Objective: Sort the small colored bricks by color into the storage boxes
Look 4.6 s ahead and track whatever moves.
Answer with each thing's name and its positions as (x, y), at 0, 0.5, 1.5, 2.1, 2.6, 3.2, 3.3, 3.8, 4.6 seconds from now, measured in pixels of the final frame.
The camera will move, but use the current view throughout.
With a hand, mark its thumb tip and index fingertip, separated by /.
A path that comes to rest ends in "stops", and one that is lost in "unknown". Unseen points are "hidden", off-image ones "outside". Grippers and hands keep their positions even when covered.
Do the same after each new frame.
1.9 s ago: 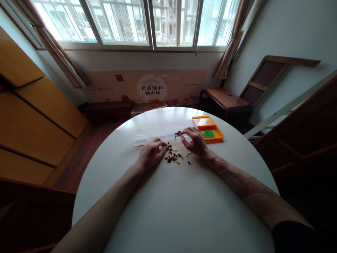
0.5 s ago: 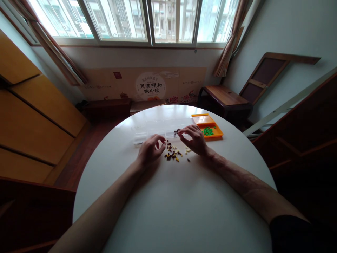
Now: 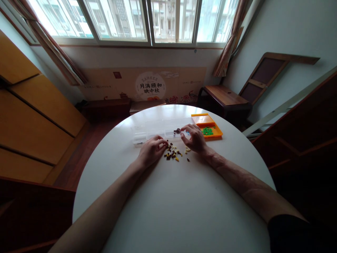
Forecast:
small dark brown brick: (167, 143) (171, 145) (181, 131) hidden hidden hidden hidden hidden hidden
small dark brown brick: hidden hidden (167, 141) (168, 145) (173, 143) (179, 131) hidden hidden hidden
small dark brown brick: hidden hidden hidden hidden (168, 141) (168, 141) (169, 142) (171, 143) (178, 132)
right hand: (182, 133)/(181, 133) (174, 147)/(173, 145) (182, 132)/(181, 131) (174, 146)/(172, 146) (174, 144)/(174, 144) (182, 133)/(179, 133) (177, 139)/(176, 138) (174, 145)/(173, 145) (180, 135)/(179, 134)

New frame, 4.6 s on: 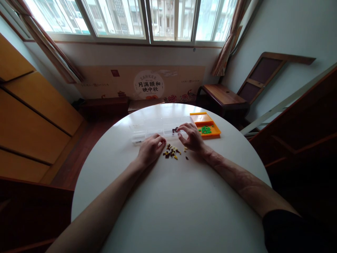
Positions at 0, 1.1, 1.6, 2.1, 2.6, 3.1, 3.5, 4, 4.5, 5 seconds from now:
small dark brown brick: hidden (169, 154) (169, 152) (167, 144) (169, 147) (178, 130) hidden hidden hidden hidden
left hand: (165, 143)/(166, 144) (168, 150)/(168, 149) (167, 155)/(167, 154) (167, 146)/(167, 147) (169, 149)/(168, 148) (167, 145)/(171, 141) (168, 147)/(172, 145) (167, 146)/(171, 145) (166, 146)/(167, 145) (169, 145)/(167, 143)
right hand: (179, 134)/(177, 133) (179, 131)/(179, 132) (179, 132)/(180, 135) (174, 142)/(174, 143) (171, 149)/(171, 147) (180, 131)/(179, 130) (180, 132)/(179, 132) (178, 136)/(177, 137) (176, 140)/(174, 141) (171, 148)/(172, 147)

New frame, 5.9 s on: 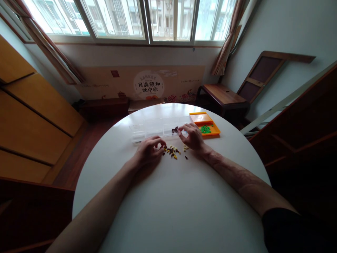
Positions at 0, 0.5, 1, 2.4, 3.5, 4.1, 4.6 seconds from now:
small dark brown brick: hidden hidden hidden (166, 142) (172, 137) (177, 131) hidden
right hand: (180, 131)/(179, 132) (180, 133)/(179, 136) (177, 137)/(177, 140) (177, 136)/(175, 137) (174, 138)/(174, 139) (179, 133)/(178, 133) (176, 137)/(175, 137)

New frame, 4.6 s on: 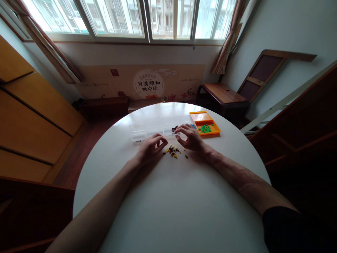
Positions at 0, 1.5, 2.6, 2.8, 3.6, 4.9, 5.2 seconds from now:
small dark brown brick: hidden (170, 150) (172, 138) (178, 128) hidden hidden hidden
small dark brown brick: hidden hidden hidden hidden (170, 147) (179, 127) hidden
left hand: (166, 143)/(167, 145) (170, 152)/(170, 151) (166, 142)/(167, 142) (169, 146)/(169, 145) (170, 148)/(170, 148) (170, 147)/(171, 145) (171, 149)/(171, 149)
right hand: (176, 136)/(175, 136) (181, 129)/(180, 132) (174, 139)/(174, 140) (179, 128)/(180, 129) (178, 132)/(178, 134) (180, 128)/(178, 129) (180, 131)/(178, 131)

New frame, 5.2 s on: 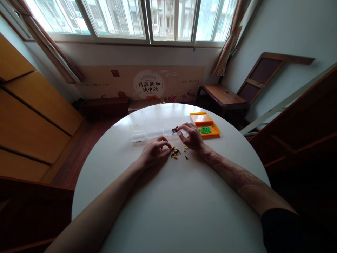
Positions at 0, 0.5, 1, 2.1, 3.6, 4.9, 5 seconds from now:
small dark brown brick: hidden hidden hidden hidden (174, 151) (179, 128) hidden
left hand: (172, 150)/(171, 150) (170, 144)/(169, 145) (170, 144)/(170, 144) (169, 143)/(168, 143) (174, 154)/(172, 153) (173, 150)/(172, 148) (173, 151)/(172, 150)
right hand: (180, 132)/(178, 132) (172, 146)/(172, 144) (173, 144)/(173, 145) (172, 145)/(172, 143) (180, 133)/(178, 133) (180, 130)/(178, 129) (180, 131)/(178, 130)

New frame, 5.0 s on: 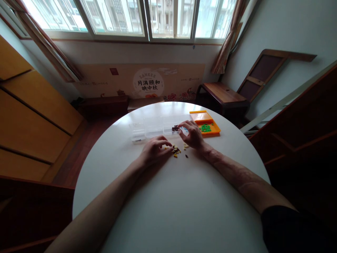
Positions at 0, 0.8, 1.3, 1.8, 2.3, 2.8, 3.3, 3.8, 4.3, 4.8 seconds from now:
small dark brown brick: (173, 147) (170, 141) (175, 130) hidden hidden hidden hidden hidden hidden hidden
small dark brown brick: hidden hidden (174, 147) (174, 148) (174, 148) (169, 139) (172, 136) (176, 129) hidden hidden
small dark brown brick: hidden hidden hidden hidden hidden hidden (175, 151) (175, 150) (173, 151) (171, 143)
left hand: (173, 149)/(172, 148) (170, 142)/(169, 144) (170, 143)/(171, 143) (172, 148)/(173, 148) (173, 149)/(174, 149) (169, 140)/(168, 140) (170, 141)/(170, 143) (174, 153)/(175, 151) (171, 152)/(174, 152) (170, 144)/(170, 145)
right hand: (180, 130)/(178, 129) (172, 143)/(171, 142) (177, 133)/(176, 132) (179, 132)/(177, 130) (179, 133)/(176, 131) (171, 145)/(172, 142) (174, 138)/(174, 138) (179, 132)/(178, 132) (178, 133)/(176, 133) (178, 134)/(176, 135)

